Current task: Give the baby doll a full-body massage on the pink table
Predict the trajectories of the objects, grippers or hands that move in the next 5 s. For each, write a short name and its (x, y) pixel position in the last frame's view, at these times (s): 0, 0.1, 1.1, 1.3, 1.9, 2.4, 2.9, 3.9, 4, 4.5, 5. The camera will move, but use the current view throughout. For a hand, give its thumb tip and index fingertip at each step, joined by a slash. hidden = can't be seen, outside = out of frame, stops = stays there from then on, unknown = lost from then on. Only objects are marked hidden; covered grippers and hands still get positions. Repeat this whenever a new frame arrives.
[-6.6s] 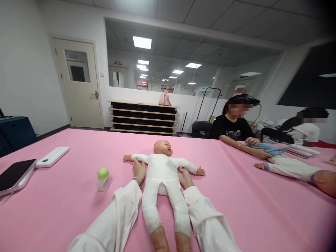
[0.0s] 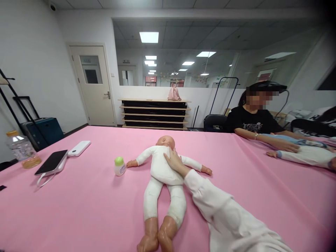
small lotion bottle with green cap: (120, 167) (120, 167) (120, 167) (120, 167) (120, 167) (120, 167) (120, 167) (120, 167) (120, 167) (125, 166) (156, 188)
right hand: (164, 153)/(169, 146) (165, 160)/(168, 152) (182, 171)/(178, 163) (182, 171)/(178, 163) (182, 169)/(183, 159) (186, 169)/(185, 161) (185, 170)/(183, 163) (185, 172)/(183, 165) (186, 172)/(184, 165) (190, 168)/(189, 161) (180, 179)/(164, 188)

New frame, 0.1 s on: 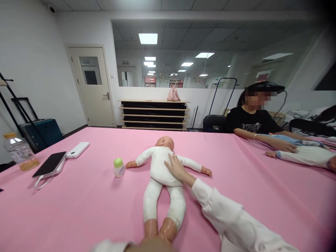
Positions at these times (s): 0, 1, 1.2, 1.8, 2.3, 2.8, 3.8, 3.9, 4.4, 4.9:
small lotion bottle with green cap: (119, 168) (119, 168) (119, 168) (119, 168) (119, 168) (119, 168) (119, 168) (119, 168) (124, 168) (156, 190)
left hand: (173, 249)/(177, 244) (164, 181)/(169, 170) (164, 181)/(169, 169) (162, 177)/(167, 169) (163, 177)/(167, 169) (162, 177)/(166, 169) (130, 167)/(128, 157) (122, 165)/(117, 155) (129, 168)/(119, 156) (153, 201)/(165, 201)
right hand: (164, 161)/(168, 153) (182, 172)/(177, 165) (182, 172)/(177, 165) (182, 171)/(183, 161) (185, 171)/(185, 162) (185, 172)/(183, 164) (185, 173)/(183, 166) (186, 173)/(183, 167) (190, 169)/(188, 162) (180, 181)/(164, 190)

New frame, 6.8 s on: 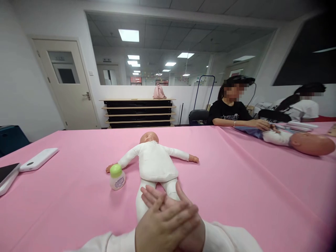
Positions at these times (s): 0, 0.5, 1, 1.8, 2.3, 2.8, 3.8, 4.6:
left hand: outside/(197, 214) (177, 179)/(181, 177) (167, 161)/(172, 159) (165, 172)/(174, 170) (164, 172)/(163, 174) (161, 162)/(164, 162) (166, 172)/(170, 172) (166, 174)/(174, 171)
right hand: (153, 199)/(162, 188) (155, 150)/(148, 150) (147, 147)/(141, 146) (150, 153)/(142, 151) (155, 151)/(148, 153) (157, 147)/(151, 147) (151, 156)/(142, 155) (153, 154)/(144, 152)

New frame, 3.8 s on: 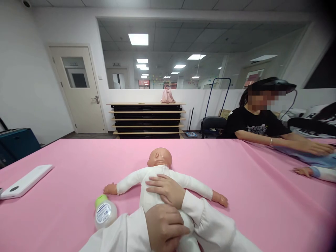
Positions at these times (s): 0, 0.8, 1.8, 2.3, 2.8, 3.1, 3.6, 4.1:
left hand: (181, 234)/(188, 233) (182, 240)/(195, 233) (149, 178)/(145, 169) (126, 180)/(119, 174) (146, 180)/(150, 170) (143, 180)/(144, 171) (129, 184)/(124, 174) outside/(150, 251)
right hand: (158, 193)/(147, 191) (161, 190)/(148, 187) (169, 180)/(167, 168) (193, 183)/(196, 175) (173, 181)/(176, 176) (181, 182)/(177, 174) (198, 192)/(204, 183) outside/(180, 250)

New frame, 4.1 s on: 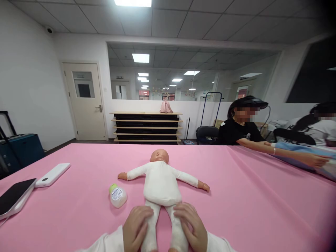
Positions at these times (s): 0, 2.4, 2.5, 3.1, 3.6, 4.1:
left hand: (147, 222)/(153, 212) (155, 243)/(160, 232) (153, 237)/(159, 219) outside (150, 198)/(151, 202) (159, 183)/(160, 183)
right hand: (181, 219)/(173, 214) (175, 248)/(166, 228) (176, 242)/(168, 218) outside (173, 218)/(169, 211) (166, 184)/(164, 184)

